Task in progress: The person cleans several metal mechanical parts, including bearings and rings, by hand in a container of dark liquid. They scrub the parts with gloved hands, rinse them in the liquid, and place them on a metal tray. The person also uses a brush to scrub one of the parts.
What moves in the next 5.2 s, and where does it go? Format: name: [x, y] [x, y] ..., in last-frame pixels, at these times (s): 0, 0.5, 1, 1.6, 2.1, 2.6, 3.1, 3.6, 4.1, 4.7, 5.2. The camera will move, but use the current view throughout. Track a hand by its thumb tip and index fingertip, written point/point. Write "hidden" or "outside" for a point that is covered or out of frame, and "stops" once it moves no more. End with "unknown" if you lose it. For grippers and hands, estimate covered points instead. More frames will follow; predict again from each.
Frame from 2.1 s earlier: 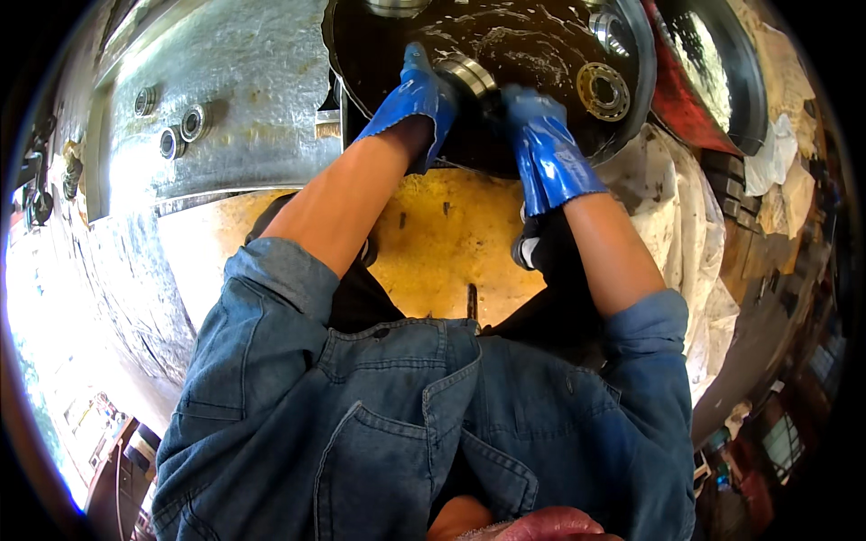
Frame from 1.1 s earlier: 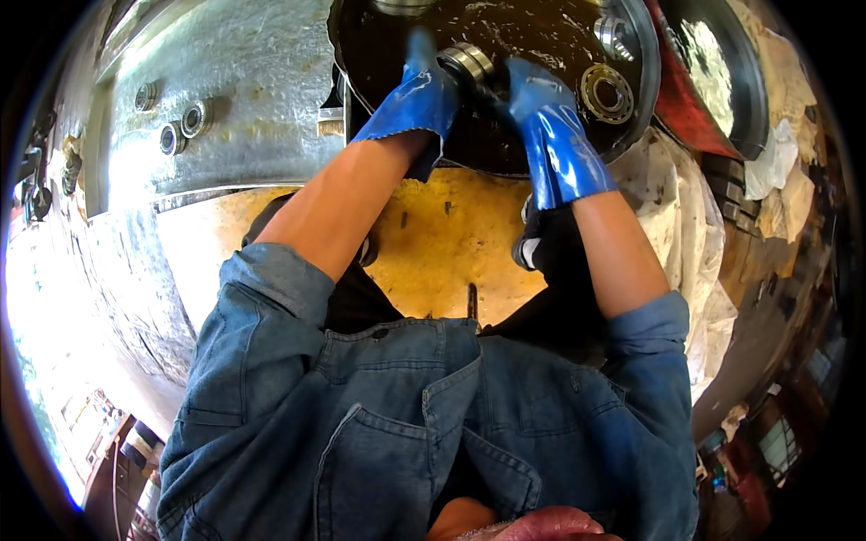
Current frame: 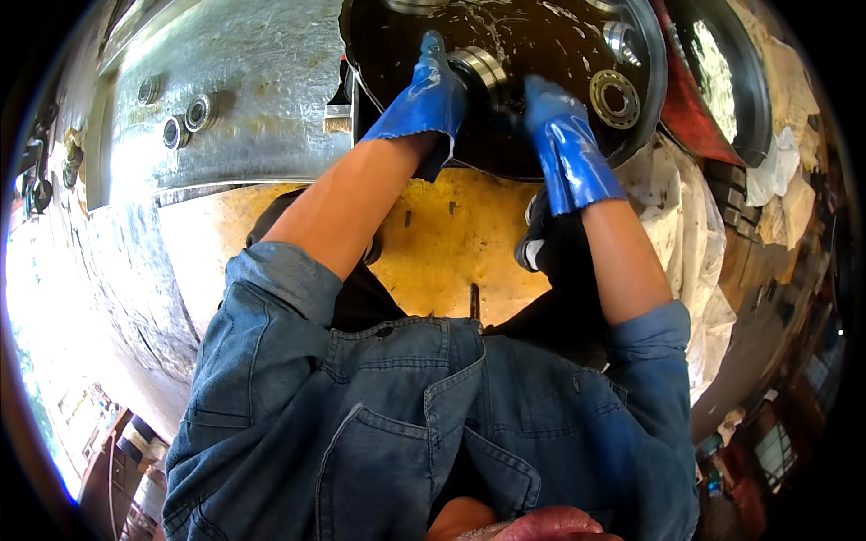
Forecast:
large steel roller bearing: [478, 74] [482, 68] [480, 81] [477, 48] [495, 55] [504, 63] [509, 76] [498, 83] [493, 86] [489, 101] [484, 103]
left hand: [424, 27]/[462, 38] [441, 19]/[474, 33] [415, 32]/[448, 44] [436, 5]/[474, 4] [441, 18]/[464, 28] [486, 32]/[473, 49] [468, 44]/[461, 65] [490, 49]/[482, 73] [485, 71]/[504, 84] [480, 101]/[497, 105] [471, 100]/[488, 99]
right hand: [502, 108]/[529, 95] [491, 83]/[518, 72] [495, 114]/[517, 103] [530, 56]/[529, 69] [518, 38]/[526, 35] [535, 43]/[533, 46] [528, 52]/[518, 50] [498, 47]/[504, 55] [494, 80]/[480, 80] [506, 89]/[494, 102] [495, 83]/[489, 96]

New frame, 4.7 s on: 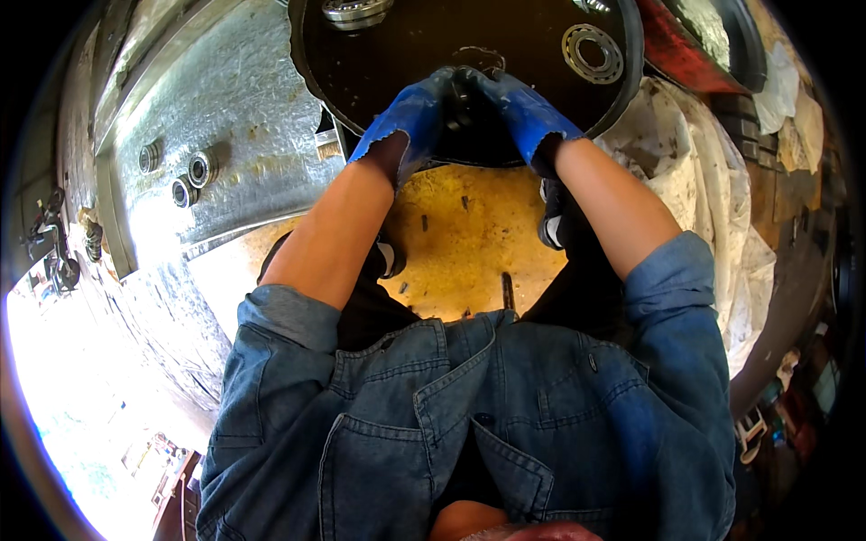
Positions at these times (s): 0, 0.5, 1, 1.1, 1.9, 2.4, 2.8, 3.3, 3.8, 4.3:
large steel roller bearing: [461, 92] [460, 94] [471, 94] [461, 95] [467, 90] [459, 94] [475, 94] [458, 91] [474, 95] [464, 74]
left hand: [453, 95]/[471, 94] [444, 96]/[462, 90] [458, 98]/[471, 90] [446, 97]/[457, 87] [478, 84]/[475, 94] [456, 81]/[438, 79] [471, 80]/[451, 81] [444, 73]/[431, 81] [450, 90]/[443, 86] [452, 108]/[457, 99]
right hand: [472, 76]/[468, 92] [466, 72]/[466, 86] [470, 105]/[464, 98] [461, 103]/[462, 97] [478, 96]/[477, 97] [467, 77]/[476, 87] [485, 91]/[484, 82] [467, 86]/[465, 77] [494, 69]/[494, 66] [481, 90]/[482, 87]

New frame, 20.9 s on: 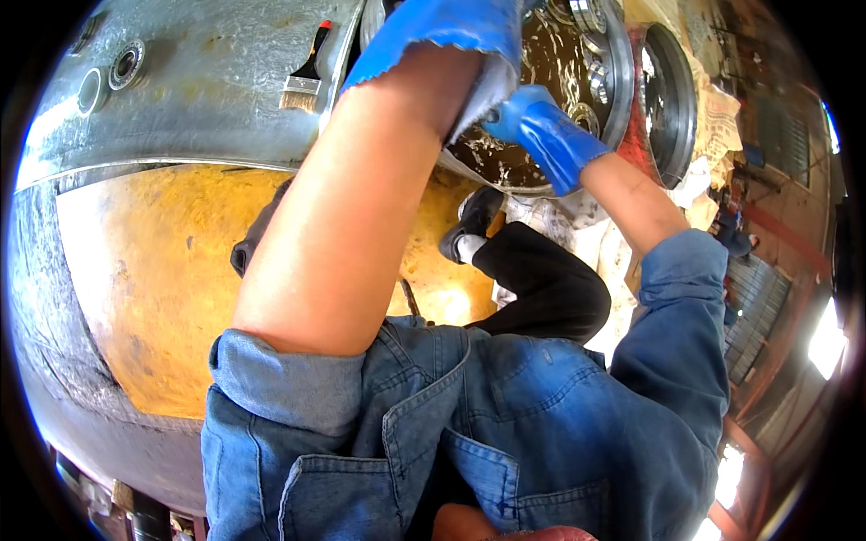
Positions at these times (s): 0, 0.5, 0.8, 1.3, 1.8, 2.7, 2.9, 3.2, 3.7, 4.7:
large steel roller bearing: [487, 118] [492, 92] [510, 79] [515, 91] [482, 87] [466, 109] [451, 114] [448, 113] [437, 96] [457, 94]
right hand: [493, 113]/[497, 107] [497, 110]/[496, 97] [523, 100]/[523, 76] [522, 116]/[524, 86] [504, 124]/[496, 98] [614, 115]/[610, 106] [618, 117]/[611, 109] [623, 122]/[616, 113] [607, 124]/[609, 122] [626, 126]/[625, 135]

